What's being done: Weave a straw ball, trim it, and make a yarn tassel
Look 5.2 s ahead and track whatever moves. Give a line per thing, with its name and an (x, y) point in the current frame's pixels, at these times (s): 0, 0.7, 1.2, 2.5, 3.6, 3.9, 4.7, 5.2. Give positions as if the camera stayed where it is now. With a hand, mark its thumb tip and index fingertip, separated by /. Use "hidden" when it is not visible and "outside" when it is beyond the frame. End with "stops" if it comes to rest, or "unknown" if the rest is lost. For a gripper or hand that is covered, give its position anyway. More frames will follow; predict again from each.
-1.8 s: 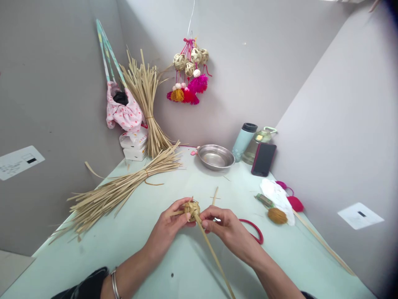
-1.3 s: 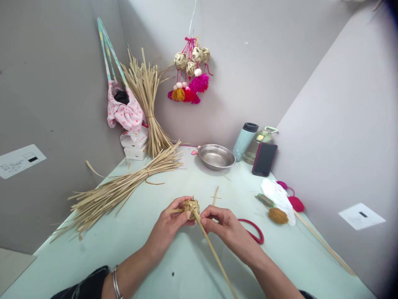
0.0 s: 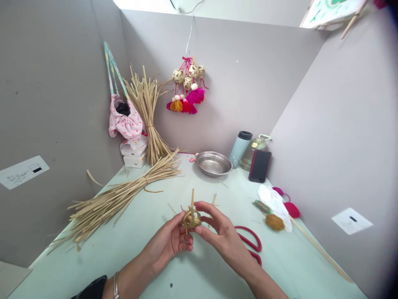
partly woven straw ball with loose ends: (192, 219) (208, 229) (201, 246) (189, 214) (194, 220) (200, 230) (208, 248) (199, 231)
left hand: (186, 212)/(196, 218) (185, 212)/(194, 217) (200, 249)/(205, 234) (190, 221)/(191, 202) (196, 230)/(196, 209) (201, 241)/(202, 219) (206, 257)/(209, 235) (202, 242)/(200, 219)
right hand: (197, 225)/(195, 206) (208, 219)/(204, 218) (197, 249)/(192, 235) (191, 235)/(195, 246) (201, 221)/(202, 224) (203, 217)/(203, 223) (230, 195)/(226, 197) (211, 215)/(206, 211)

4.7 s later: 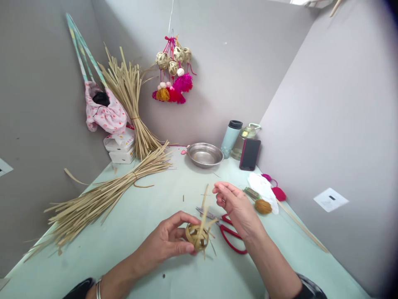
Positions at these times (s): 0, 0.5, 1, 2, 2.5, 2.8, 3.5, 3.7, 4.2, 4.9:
partly woven straw ball with loose ends: (197, 238) (189, 222) (179, 209) (179, 210) (181, 212) (178, 209) (179, 210) (181, 213) stops
left hand: (195, 247)/(199, 226) (192, 233)/(190, 210) (181, 217)/(178, 200) (181, 217)/(179, 200) (182, 220)/(181, 203) (180, 216)/(177, 201) (179, 218)/(179, 201) (181, 220)/(181, 205) stops
right hand: (219, 184)/(215, 187) (199, 205)/(195, 202) (193, 223)/(198, 237) (188, 225)/(194, 237) (189, 227)/(196, 238) (190, 223)/(195, 233) (195, 229)/(198, 238) (193, 225)/(197, 233) (192, 224)/(195, 232) (186, 218)/(189, 234)

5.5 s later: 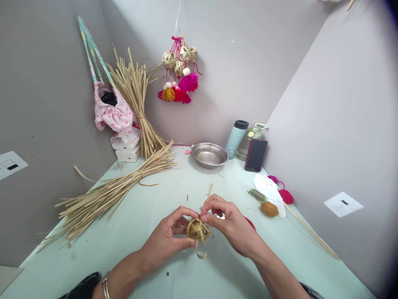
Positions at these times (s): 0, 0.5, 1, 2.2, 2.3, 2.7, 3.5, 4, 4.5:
partly woven straw ball with loose ends: (197, 230) (200, 237) (197, 236) (190, 209) (189, 210) (187, 212) (187, 215) (191, 218) (187, 213)
left hand: (200, 243)/(198, 221) (200, 251)/(201, 225) (197, 238)/(200, 223) (188, 217)/(190, 199) (190, 221)/(190, 201) (188, 218)/(186, 207) (192, 225)/(185, 209) (195, 231)/(189, 212) (191, 223)/(185, 209)
right hand: (200, 214)/(201, 220) (207, 206)/(208, 210) (217, 189)/(215, 192) (187, 216)/(194, 199) (187, 218)/(193, 198) (194, 223)/(191, 198) (203, 205)/(204, 215) (205, 234)/(213, 239) (210, 211)/(208, 214)

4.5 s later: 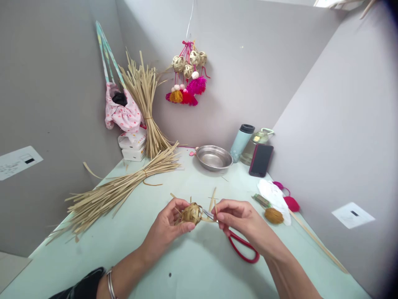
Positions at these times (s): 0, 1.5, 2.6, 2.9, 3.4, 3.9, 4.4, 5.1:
partly woven straw ball with loose ends: (192, 214) (195, 220) (192, 217) (197, 216) (197, 223) (198, 227) (197, 226) (197, 221)
left hand: (196, 225)/(190, 210) (199, 230)/(194, 215) (197, 228)/(189, 214) (191, 224)/(195, 213) (193, 223)/(191, 222) (194, 226)/(191, 226) (195, 224)/(189, 220) (194, 220)/(189, 223)
right hand: (216, 214)/(213, 217) (209, 224)/(208, 232) (201, 217)/(200, 223) (206, 214)/(206, 220) (209, 220)/(208, 227) (205, 220)/(206, 227) (201, 219)/(206, 223) (200, 219)/(201, 218)

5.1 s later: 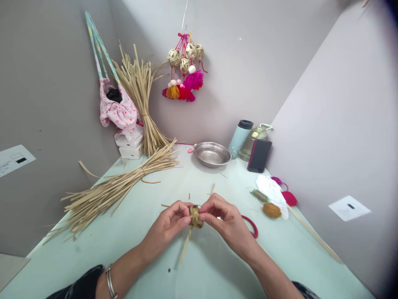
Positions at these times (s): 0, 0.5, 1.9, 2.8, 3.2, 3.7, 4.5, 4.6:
partly woven straw ball with loose ends: (196, 218) (195, 216) (195, 212) (200, 200) (193, 207) (189, 208) stops
left hand: (192, 216)/(188, 219) (189, 214)/(185, 220) (193, 222)/(196, 200) (168, 194)/(167, 190) (191, 217)/(196, 197) (194, 216)/(193, 197) (192, 215)/(189, 200) (191, 215)/(189, 201)
right hand: (198, 215)/(200, 214) (194, 230)/(189, 205) (192, 222)/(194, 203) (201, 209)/(208, 195) (192, 217)/(200, 205) (197, 211)/(195, 216) (194, 216)/(201, 220) (195, 216)/(200, 219)

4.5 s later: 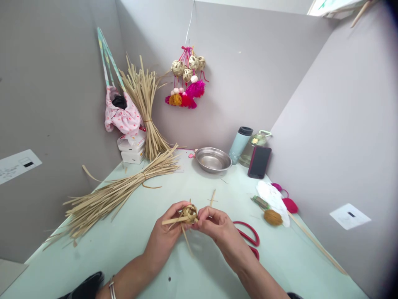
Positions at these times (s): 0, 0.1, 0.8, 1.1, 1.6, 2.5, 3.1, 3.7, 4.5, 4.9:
left hand: (193, 221)/(190, 206) (192, 221)/(190, 207) (190, 218)/(186, 204) (191, 219)/(186, 205) (192, 219)/(188, 206) (193, 221)/(193, 206) (192, 214)/(200, 219) (190, 214)/(198, 217) (182, 206)/(189, 215) (185, 217)/(189, 214)
right hand: (195, 222)/(202, 226) (196, 223)/(201, 225) (195, 219)/(197, 223) (194, 217)/(197, 223) (194, 213)/(197, 220) (196, 210)/(203, 216) (205, 203)/(201, 209) (195, 216)/(193, 202) (196, 216)/(195, 204) (194, 218)/(192, 205)

